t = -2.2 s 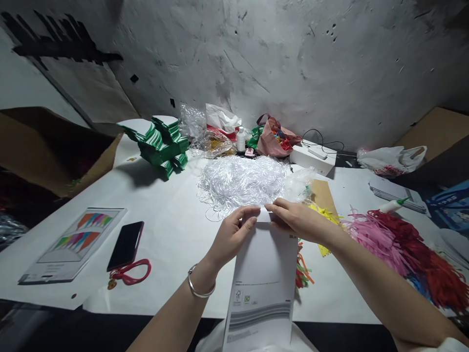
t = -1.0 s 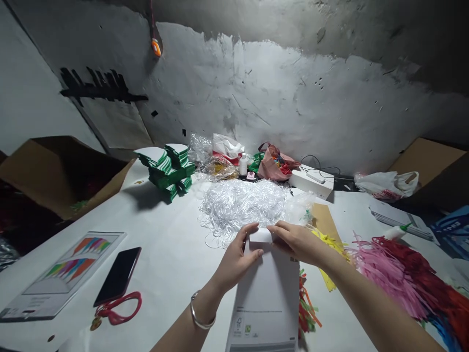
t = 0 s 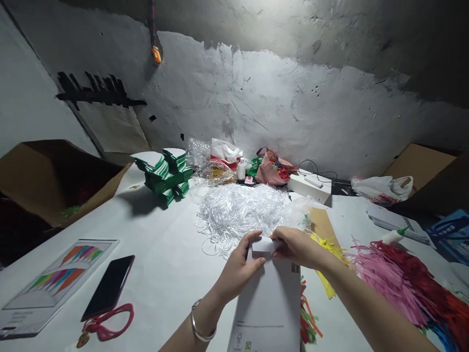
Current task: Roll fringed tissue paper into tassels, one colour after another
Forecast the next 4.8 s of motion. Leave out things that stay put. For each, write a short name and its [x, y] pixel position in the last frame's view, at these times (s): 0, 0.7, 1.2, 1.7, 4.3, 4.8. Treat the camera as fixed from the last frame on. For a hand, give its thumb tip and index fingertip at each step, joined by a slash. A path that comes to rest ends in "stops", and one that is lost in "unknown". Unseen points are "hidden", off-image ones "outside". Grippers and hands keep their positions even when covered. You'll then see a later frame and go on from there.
white printed garland package: [269, 305] [266, 307] [266, 307] [265, 308] outside [230, 351]
left hand: [265, 258]/[262, 233] [260, 246]/[259, 235] [261, 247]/[259, 236] [259, 248]/[252, 225] [272, 307]/[275, 293] [254, 320]/[254, 303]
right hand: [277, 254]/[274, 245] [276, 254]/[267, 241] [275, 253]/[269, 243] [279, 251]/[274, 245] [274, 323]/[278, 315] [272, 315]/[278, 319]

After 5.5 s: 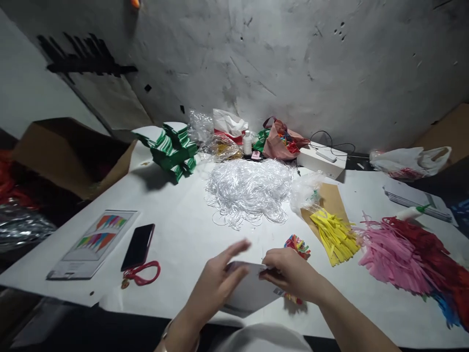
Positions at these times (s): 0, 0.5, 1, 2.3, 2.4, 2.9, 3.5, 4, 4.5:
white printed garland package: [248, 288] [248, 294] [240, 285] [232, 273] stops
glossy tan sticker sheet: [324, 210] [324, 210] [324, 210] [340, 207] [340, 205] [351, 201] [329, 227] [301, 246] [289, 234]
left hand: [241, 270]/[241, 250] [237, 253]/[246, 263] [225, 244]/[237, 251] [306, 208]/[302, 208] [308, 207]/[304, 206] [307, 202]/[301, 205] [285, 236]/[266, 226] [271, 269]/[257, 247] [268, 266]/[270, 252]
right hand: [262, 274]/[270, 279] [276, 268]/[279, 282] [266, 252]/[258, 258] [320, 230]/[312, 219] [323, 232]/[314, 220] [333, 220]/[327, 214] [324, 243]/[317, 224] [314, 249]/[314, 229] [316, 257]/[314, 232]

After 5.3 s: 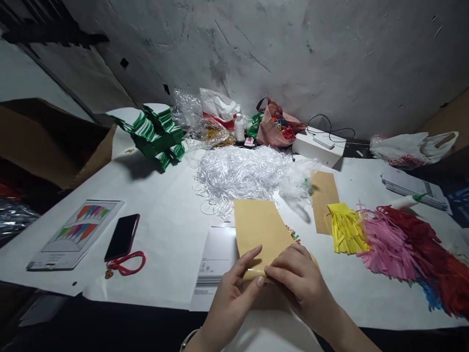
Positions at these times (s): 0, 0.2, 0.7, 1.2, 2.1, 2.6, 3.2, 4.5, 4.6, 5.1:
glossy tan sticker sheet: [265, 240] [263, 236] [268, 250] [254, 239] [265, 249] [262, 242] [261, 236] [330, 215] [323, 207] [323, 207]
left hand: [261, 274]/[257, 248] [259, 273]/[258, 251] [257, 271]/[257, 250] [260, 274]/[259, 249] [257, 269]/[256, 247] [259, 266]/[256, 244] [254, 262]/[255, 241] [323, 246]/[318, 240] [303, 240]/[298, 234] [218, 223]/[216, 222]
right hand: [271, 277]/[262, 272] [274, 279]/[264, 279] [275, 282]/[263, 280] [272, 279]/[264, 282] [273, 279]/[267, 288] [276, 277]/[266, 282] [273, 273]/[269, 284] [334, 238]/[332, 241] [324, 234]/[324, 236] [268, 244]/[271, 245]

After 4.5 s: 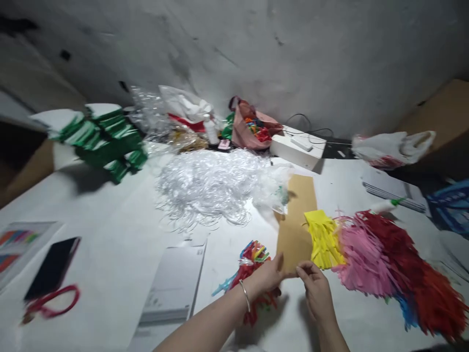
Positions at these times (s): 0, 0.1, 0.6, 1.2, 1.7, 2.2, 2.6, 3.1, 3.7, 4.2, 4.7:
white printed garland package: [170, 296] [170, 296] [179, 304] outside outside outside outside outside outside [170, 291] [178, 267]
glossy tan sticker sheet: [295, 240] [291, 226] stops
left hand: [290, 273]/[287, 263] [266, 267]/[263, 258] [172, 248]/[172, 246] [77, 320]/[107, 304] [87, 332]/[123, 305] [96, 334]/[127, 312] [90, 344]/[135, 309] [93, 344]/[137, 306] [113, 329]/[145, 303] [88, 276]/[112, 246] [153, 275]/[158, 261]
right hand: [298, 268]/[299, 268] [287, 264]/[289, 263] [208, 289]/[218, 285] [89, 328]/[97, 329] [123, 327]/[106, 341] [126, 329]/[114, 336] [134, 320]/[154, 275] [139, 324]/[164, 265] [137, 319]/[173, 266] [192, 344]/[189, 321] [199, 346]/[175, 328]

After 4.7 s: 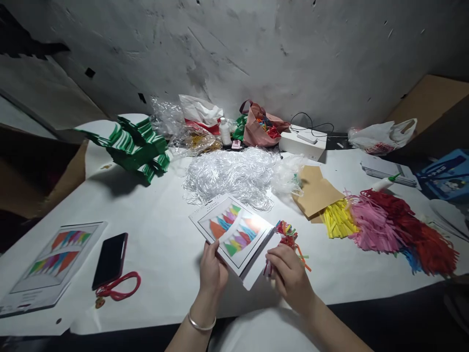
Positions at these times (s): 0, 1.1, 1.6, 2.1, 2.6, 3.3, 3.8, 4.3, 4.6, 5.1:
white printed garland package: [233, 235] [229, 259] [235, 253] [228, 255] [225, 255] [247, 278] [282, 302] [270, 293] [249, 248] [270, 272]
multicoloured tassel bundle: [289, 242] [290, 252] [285, 255] [293, 255] [280, 254] hidden hidden hidden hidden hidden
left hand: [221, 237]/[219, 229] [204, 260]/[205, 256] [211, 247]/[203, 243] [252, 260]/[249, 239] [244, 262]/[240, 235] [219, 261]/[211, 247] [238, 303]/[249, 288] [231, 315]/[244, 286] [237, 288]/[235, 267] [265, 294]/[258, 275]
right hand: [275, 269]/[260, 256] [286, 245]/[277, 238] [280, 252]/[279, 228] [291, 253]/[285, 228] [273, 266]/[256, 264] unknown

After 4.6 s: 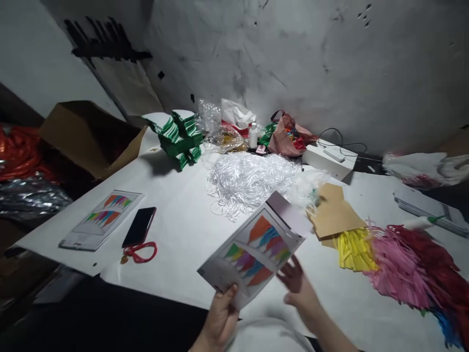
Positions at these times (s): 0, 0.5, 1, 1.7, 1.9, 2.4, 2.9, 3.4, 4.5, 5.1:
white printed garland package: [255, 249] [270, 279] [269, 265] [276, 272] [272, 272] [282, 273] [278, 282] [279, 282] [279, 286] [276, 286]
left hand: [237, 283]/[238, 264] [261, 298]/[258, 279] [262, 256]/[268, 257] [262, 272]/[265, 265] [248, 258]/[236, 238] [254, 263]/[262, 246] [254, 264]/[261, 255] [260, 257]/[260, 255] [275, 269]/[272, 268] [273, 264]/[274, 262]
right hand: [288, 297]/[287, 250] [274, 295]/[274, 273] [257, 271]/[263, 250] [293, 251]/[304, 235] [291, 260]/[300, 235] [306, 265]/[308, 253] [302, 277]/[302, 265] [303, 270]/[302, 266] [298, 269]/[291, 269] [296, 270]/[285, 263]

